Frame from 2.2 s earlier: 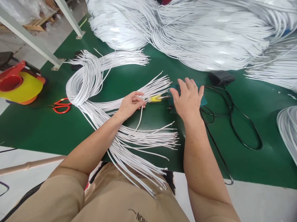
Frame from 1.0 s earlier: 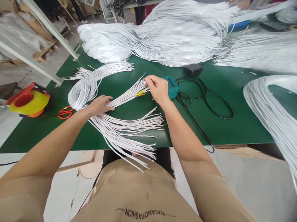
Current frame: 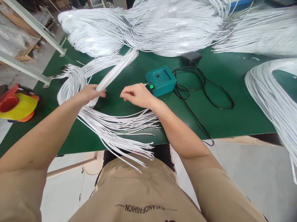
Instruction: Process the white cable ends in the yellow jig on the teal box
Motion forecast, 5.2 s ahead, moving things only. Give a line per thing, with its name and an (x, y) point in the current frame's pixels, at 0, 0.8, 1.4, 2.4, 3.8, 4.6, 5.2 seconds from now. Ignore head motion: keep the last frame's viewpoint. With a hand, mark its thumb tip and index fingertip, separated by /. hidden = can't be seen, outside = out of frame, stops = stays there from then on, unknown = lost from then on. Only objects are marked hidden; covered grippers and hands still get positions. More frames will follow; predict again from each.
bunch of white cables: (117, 97) (115, 100) (120, 100) (118, 104) (120, 105) (124, 108) (121, 105)
single white cable: hidden hidden hidden (116, 103) (120, 106) (125, 108) (122, 106)
right hand: (124, 95)/(124, 100) (125, 111)/(126, 114) (121, 79)/(124, 83) (122, 83)/(124, 87) (133, 86)/(132, 85) (141, 84)/(139, 88) (144, 77)/(145, 71)

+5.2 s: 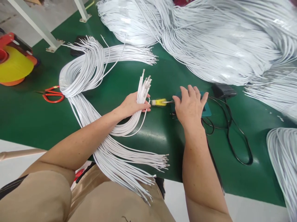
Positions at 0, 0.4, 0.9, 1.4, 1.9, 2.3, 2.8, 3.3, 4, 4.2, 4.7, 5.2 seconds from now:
single white cable: (142, 123) (138, 132) (147, 139) stops
left hand: (151, 106)/(150, 97) (150, 105)/(150, 98) (149, 110)/(153, 100) (148, 104)/(143, 100) (151, 107)/(145, 103) (153, 109)/(146, 104) (153, 105)/(150, 95) (151, 106)/(150, 95) (150, 107)/(148, 96) (151, 106)/(149, 95) (151, 106)/(152, 97) (152, 107)/(151, 99)
right hand: (176, 95)/(179, 87) (137, 125)/(139, 128) (150, 110)/(147, 113) (152, 98)/(152, 102) (153, 99)/(156, 106) (155, 95)/(155, 106) (152, 98)/(150, 98) (151, 100)/(151, 101) (151, 99)/(150, 101) (152, 101)/(151, 101) (154, 101)/(151, 105) (167, 104)/(163, 104)

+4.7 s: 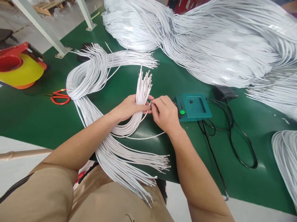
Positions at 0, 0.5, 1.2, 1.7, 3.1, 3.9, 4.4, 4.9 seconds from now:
right hand: (155, 103)/(152, 107) (168, 106)/(163, 106) (169, 101)/(168, 99) (173, 97)/(175, 92) (157, 104)/(155, 107) (165, 105)/(162, 104) (177, 98)/(181, 89) (140, 117)/(141, 118)

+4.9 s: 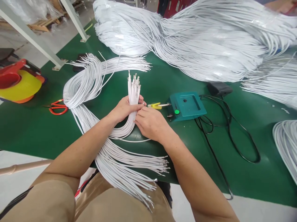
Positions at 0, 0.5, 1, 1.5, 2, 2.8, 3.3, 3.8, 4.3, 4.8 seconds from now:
single white cable: (136, 125) (140, 138) (140, 138) (140, 138) (140, 138) (140, 138) (140, 138) (140, 138) (140, 138) hidden
single white cable: hidden (144, 102) (142, 125) (142, 126) (143, 126) (143, 126) (144, 125) (144, 126) (142, 126) (150, 124)
left hand: (144, 107)/(143, 100) (148, 110)/(146, 105) (150, 110)/(147, 106) (150, 110)/(143, 104) (150, 111)/(144, 106) (148, 109)/(149, 101) (149, 111)/(148, 103) (148, 111)/(147, 104) (147, 110)/(145, 102) (145, 105)/(144, 100)
right hand: (135, 120)/(137, 121) (150, 107)/(149, 112) (145, 103)/(148, 105) (148, 102)/(151, 107) (150, 97)/(153, 109) (151, 104)/(149, 108) (162, 106)/(159, 107) (162, 103)/(161, 102) (169, 98)/(172, 90) (135, 133)/(137, 135)

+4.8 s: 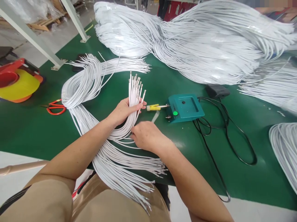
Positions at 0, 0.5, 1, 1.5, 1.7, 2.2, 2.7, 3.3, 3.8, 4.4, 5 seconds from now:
single white cable: hidden (141, 133) (140, 132) (139, 129) (137, 127) (138, 125) (138, 125) (139, 126) (140, 125) stops
left hand: (144, 106)/(143, 101) (147, 109)/(144, 106) (146, 109)/(144, 107) (147, 109)/(145, 107) (145, 109)/(144, 106) (148, 114)/(144, 110) (146, 109)/(141, 106) (147, 112)/(142, 108) (146, 109)/(147, 98) (146, 110)/(146, 101) (147, 110)/(145, 108)
right hand: (133, 134)/(135, 136) (154, 127)/(150, 125) (146, 116)/(141, 118) (146, 124)/(145, 125) (141, 120)/(140, 123) (147, 101)/(150, 103) (145, 101)/(147, 105) (148, 99)/(149, 108) (149, 102)/(147, 108) (161, 107)/(156, 109) (163, 104)/(158, 106)

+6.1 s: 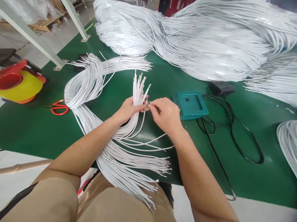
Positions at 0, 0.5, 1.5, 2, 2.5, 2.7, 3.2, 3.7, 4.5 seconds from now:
single white cable: (142, 123) (144, 124) (144, 123) (144, 124) (142, 124) (137, 133) hidden hidden hidden
single white cable: hidden hidden hidden hidden hidden hidden (150, 103) (144, 123) (145, 125)
left hand: (148, 106)/(148, 97) (151, 108)/(150, 102) (150, 108)/(149, 101) (149, 109)/(148, 105) (148, 107)/(147, 99) (147, 105)/(146, 97) (150, 109)/(148, 105) (151, 107)/(144, 103) (151, 109)/(145, 104)
right hand: (151, 105)/(149, 109) (152, 102)/(152, 105) (164, 103)/(160, 105) (166, 100)/(164, 98) (154, 105)/(154, 103) (135, 124)/(138, 125) (153, 99)/(153, 102) (149, 100)/(149, 103) (153, 97)/(151, 105)

